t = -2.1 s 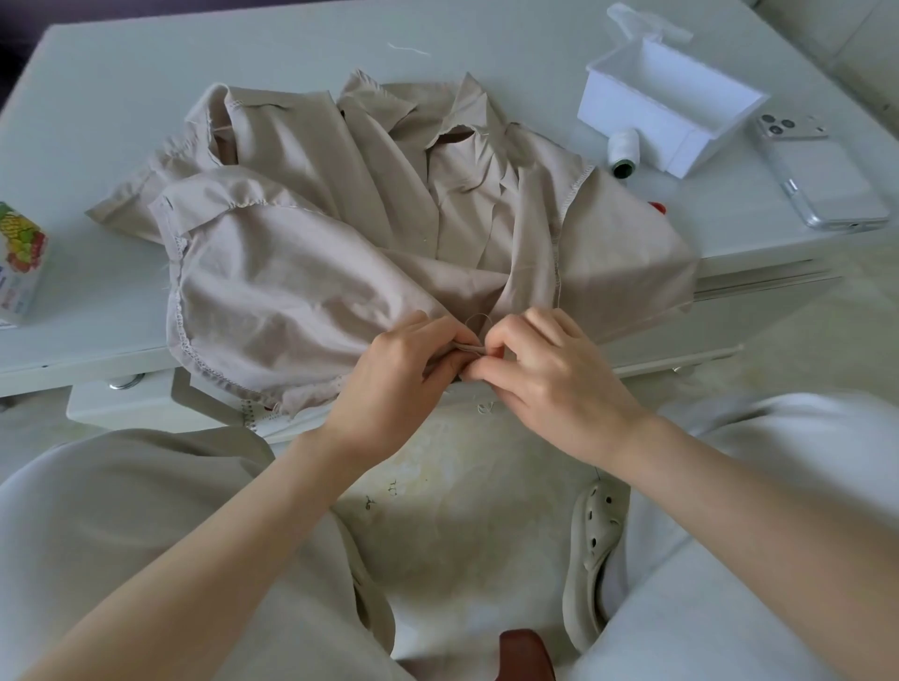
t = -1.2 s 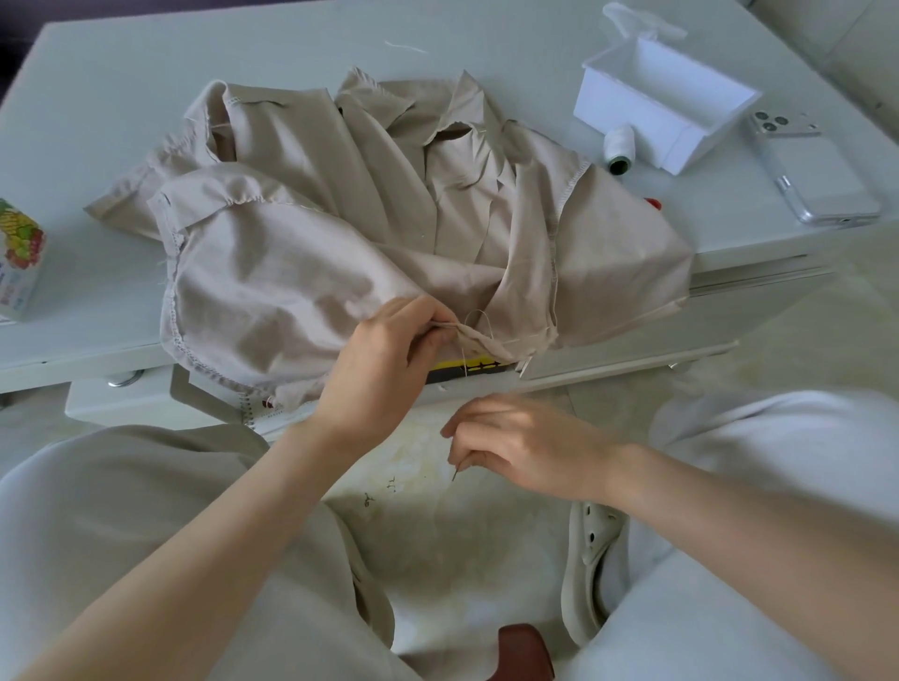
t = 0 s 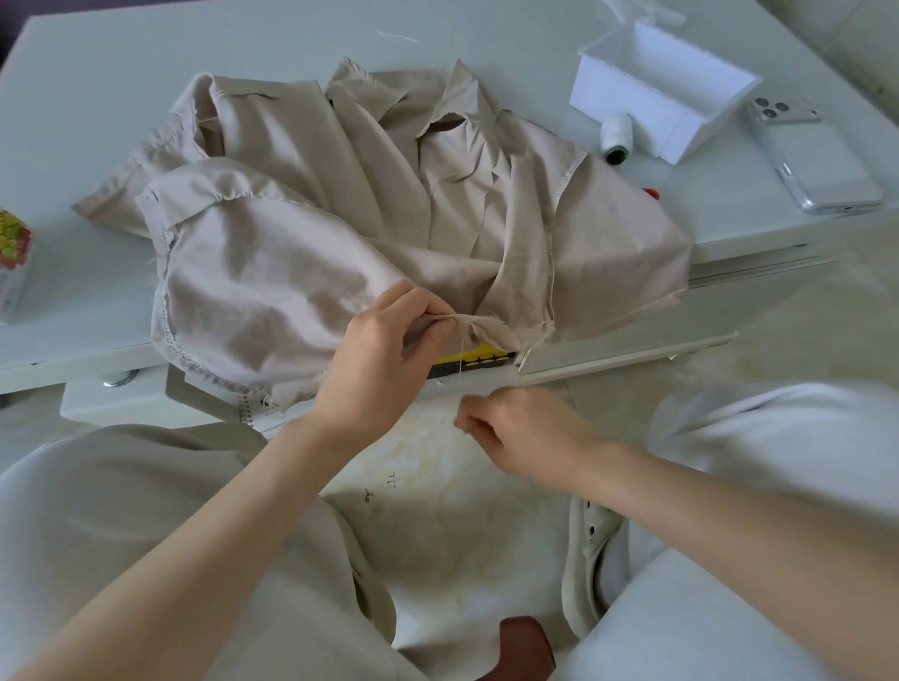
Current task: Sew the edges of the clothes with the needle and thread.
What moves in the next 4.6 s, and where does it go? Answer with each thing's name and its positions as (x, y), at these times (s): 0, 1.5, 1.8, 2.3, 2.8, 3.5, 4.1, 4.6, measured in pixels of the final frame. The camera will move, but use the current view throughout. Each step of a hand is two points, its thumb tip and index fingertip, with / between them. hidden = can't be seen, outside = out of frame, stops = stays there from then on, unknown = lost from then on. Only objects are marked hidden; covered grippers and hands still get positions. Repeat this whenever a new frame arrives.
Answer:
sewing needle with white thread: (461, 418) (448, 387) (453, 390) (478, 349) (506, 273) (470, 349) (471, 332) (460, 310)
left hand: (444, 318)/(451, 324) (441, 321)/(448, 327) (440, 322)/(449, 327) (438, 324)/(448, 327) (438, 328)/(443, 337) (435, 324)/(436, 331) (461, 336)/(462, 339) (457, 324)/(463, 325)
right hand: (457, 408)/(454, 406) (449, 384)/(445, 401) (444, 394)/(447, 393) (483, 348)/(489, 349) (525, 298)/(504, 269) (490, 350)/(490, 354) (477, 332)/(482, 337) (471, 328)/(484, 323)

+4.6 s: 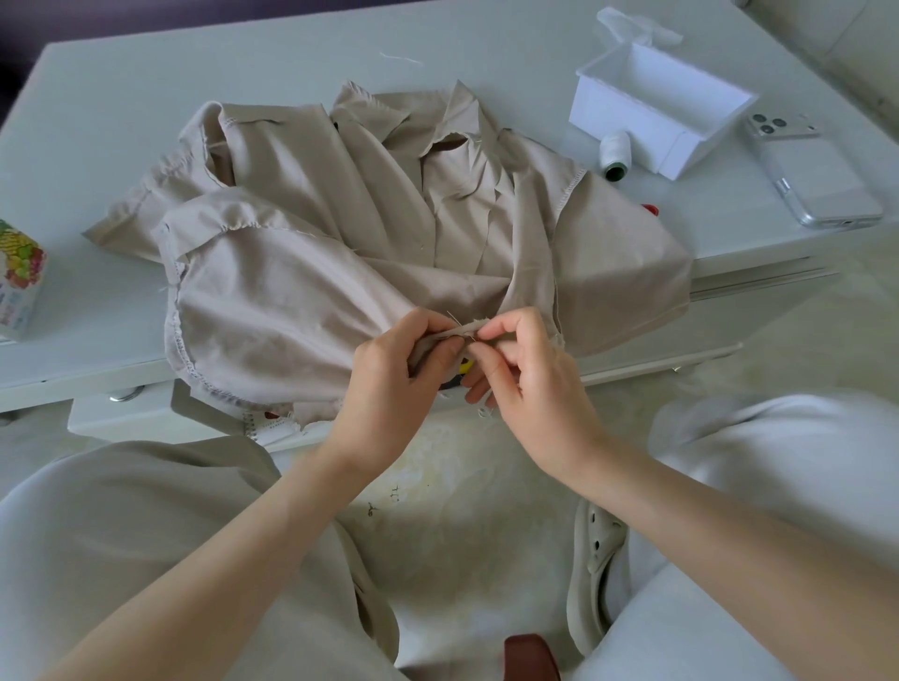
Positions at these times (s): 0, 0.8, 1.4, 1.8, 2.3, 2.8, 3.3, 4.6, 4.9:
beige shirt: (395, 251) (394, 251) (395, 248) (391, 249) (386, 252) (382, 259) (361, 270) (381, 266) (383, 271)
sewing needle with white thread: (461, 327) (429, 303) (395, 269) (392, 267) (444, 322) (467, 295) (518, 271) (374, 345) (405, 341)
left hand: (458, 340)/(464, 342) (433, 312)/(445, 326) (414, 301)/(418, 320) (411, 300)/(416, 319) (430, 317)/(435, 333) (458, 343)/(460, 351) (512, 374)/(507, 385) (377, 344)/(374, 347) (398, 342)/(408, 341)
right hand: (472, 345)/(485, 340) (471, 361)/(455, 377) (452, 419)/(448, 422) (469, 450)/(464, 437) (499, 329)/(488, 315) (451, 294)/(437, 310) (516, 260)/(502, 279) (545, 331)/(528, 335) (451, 384)/(463, 359)

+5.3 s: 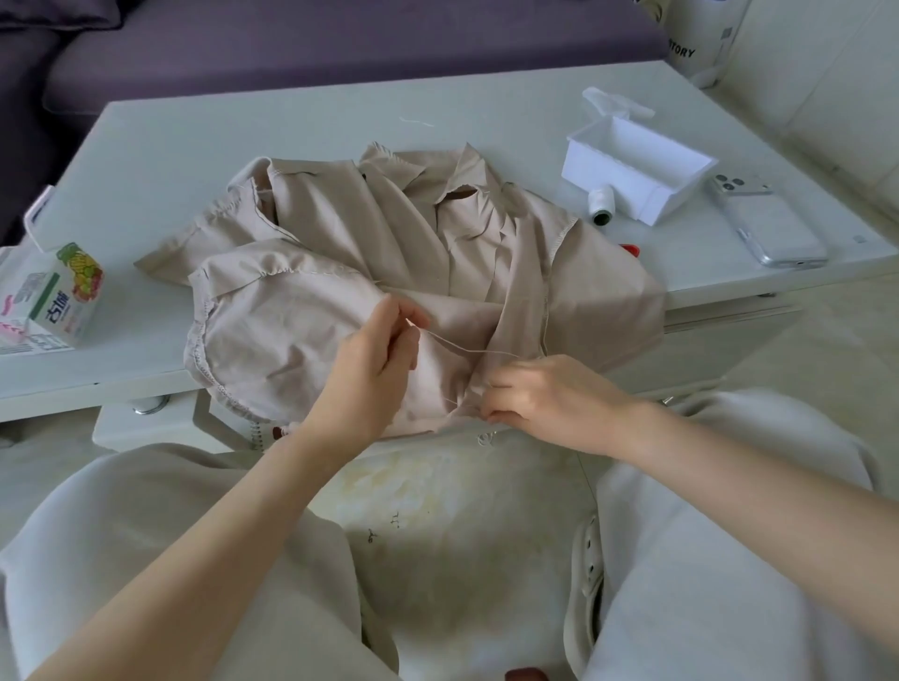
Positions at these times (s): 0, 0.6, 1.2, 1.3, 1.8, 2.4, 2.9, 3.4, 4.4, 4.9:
sewing needle with white thread: (417, 327) (464, 382) (457, 382) (457, 384) (479, 389) (474, 399) (463, 406) (461, 393) (462, 391) (462, 432)
left hand: (404, 327)/(427, 330) (469, 375)/(463, 369) (424, 413)/(442, 394) (429, 410)/(441, 406) (421, 410)/(431, 417) (424, 416)/(440, 416) (441, 401)/(447, 408) (442, 389)/(450, 387) (453, 383)/(453, 397) (447, 386)/(456, 398)
right hand: (493, 412)/(496, 417) (500, 399)/(500, 399) (504, 422)/(509, 413) (492, 423)/(493, 398) (493, 384)/(482, 383) (485, 407)/(486, 414) (477, 409)/(472, 425) (476, 379)/(460, 381) (495, 395)/(467, 400) (474, 422)/(460, 433)

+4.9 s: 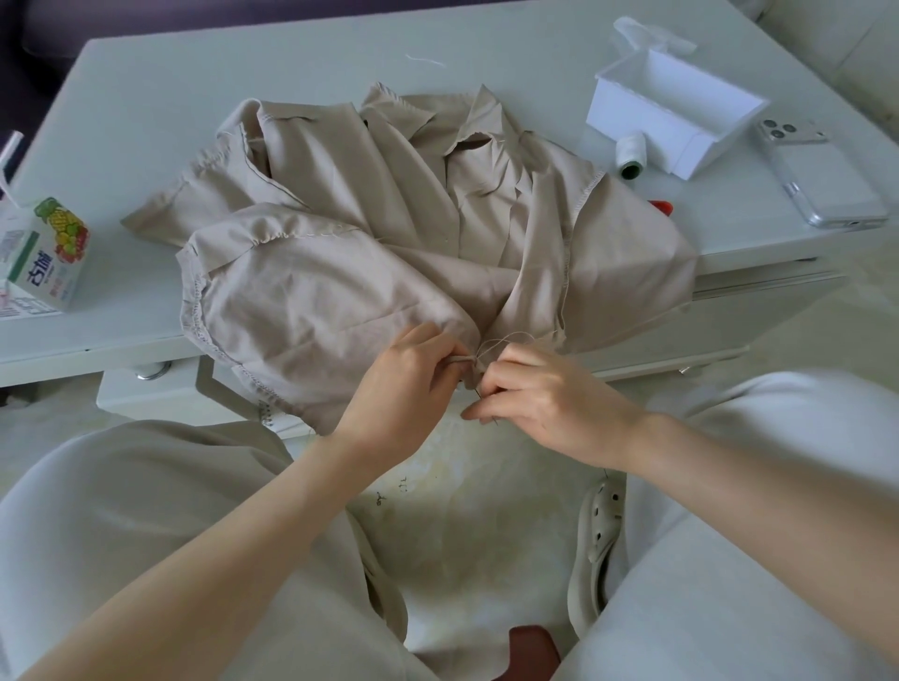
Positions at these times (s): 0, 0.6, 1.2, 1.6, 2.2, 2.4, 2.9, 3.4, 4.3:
sewing needle with white thread: (472, 407) (492, 433) (510, 459) (485, 365) (476, 413) (470, 469) (500, 477) (504, 362) (580, 260)
left hand: (456, 358)/(466, 371) (438, 337)/(440, 352) (434, 314)/(440, 333) (437, 316)/(440, 336) (443, 321)/(447, 343) (443, 317)/(448, 336) (438, 317)/(445, 334) (441, 324)/(449, 344) (482, 291)/(477, 311)
right hand: (484, 397)/(469, 408) (490, 421)/(473, 426) (525, 454)/(512, 472) (492, 364)/(481, 367) (466, 411)/(472, 422) (471, 477)/(484, 484) (505, 482)/(511, 481) (510, 361)/(516, 330) (583, 255)/(586, 231)

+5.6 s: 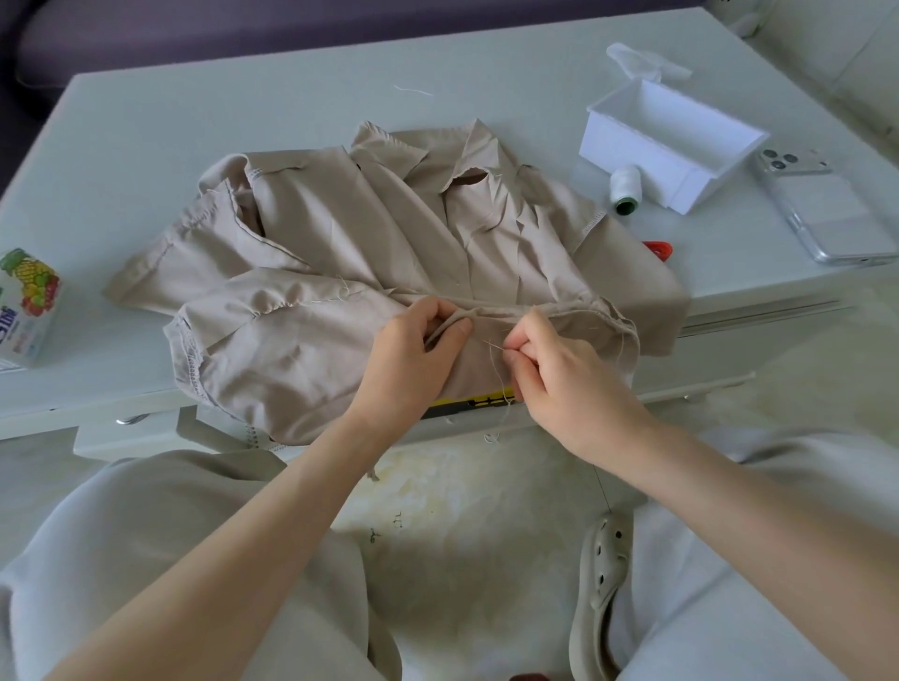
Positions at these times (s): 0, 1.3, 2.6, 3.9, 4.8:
sewing needle with white thread: (499, 347) (483, 337) (485, 330) (441, 286) (484, 334)
left hand: (463, 315)/(466, 327) (472, 326)/(473, 336) (477, 330)/(480, 341) (456, 315)/(466, 327) (486, 358)/(493, 376)
right hand: (504, 351)/(514, 355) (485, 347)/(483, 342) (488, 341)/(491, 355) (484, 526)/(499, 494) (489, 339)/(481, 343)

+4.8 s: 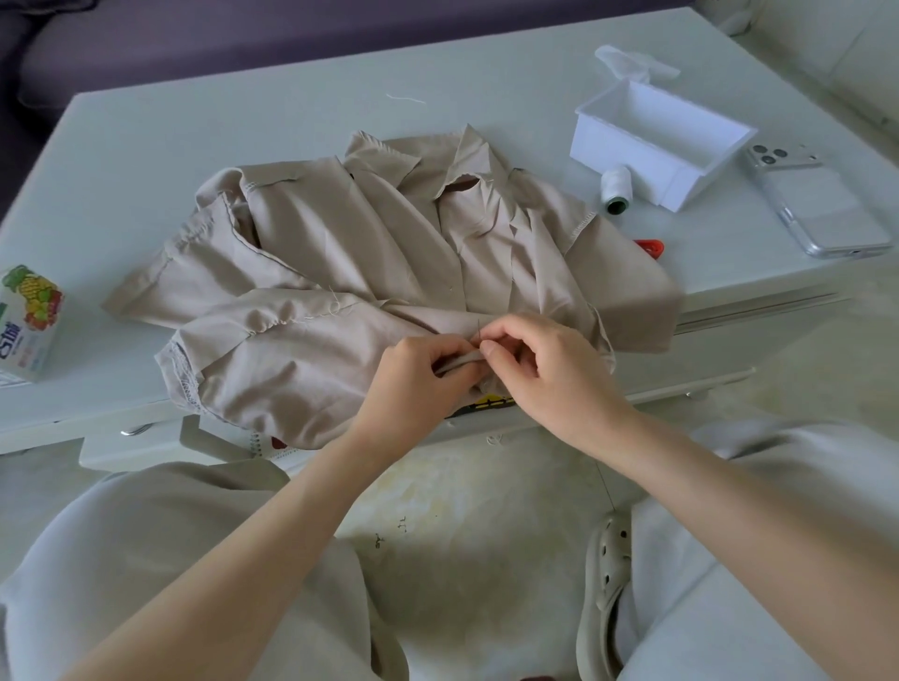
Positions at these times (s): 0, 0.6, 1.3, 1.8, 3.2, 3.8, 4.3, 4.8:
beige shirt: (399, 286) (398, 287) (397, 297) (398, 298) (400, 309) (398, 314) (402, 306) (400, 289)
sewing needle with white thread: (478, 337) (532, 283) (545, 302) (536, 322) (516, 423) (530, 415) (571, 367) (556, 277)
left hand: (481, 360)/(488, 378) (509, 415)/(513, 370) (465, 310)/(472, 345) (460, 419)/(457, 418) (506, 503)/(488, 514) (468, 445)/(463, 450) (444, 415)/(449, 379) (398, 339)/(421, 326)
right hand: (483, 341)/(475, 346) (517, 292)/(519, 305) (555, 305)/(548, 315) (530, 330)/(515, 348) (513, 450)/(519, 421) (542, 411)/(537, 411) (556, 358)/(553, 354) (560, 283)/(573, 285)

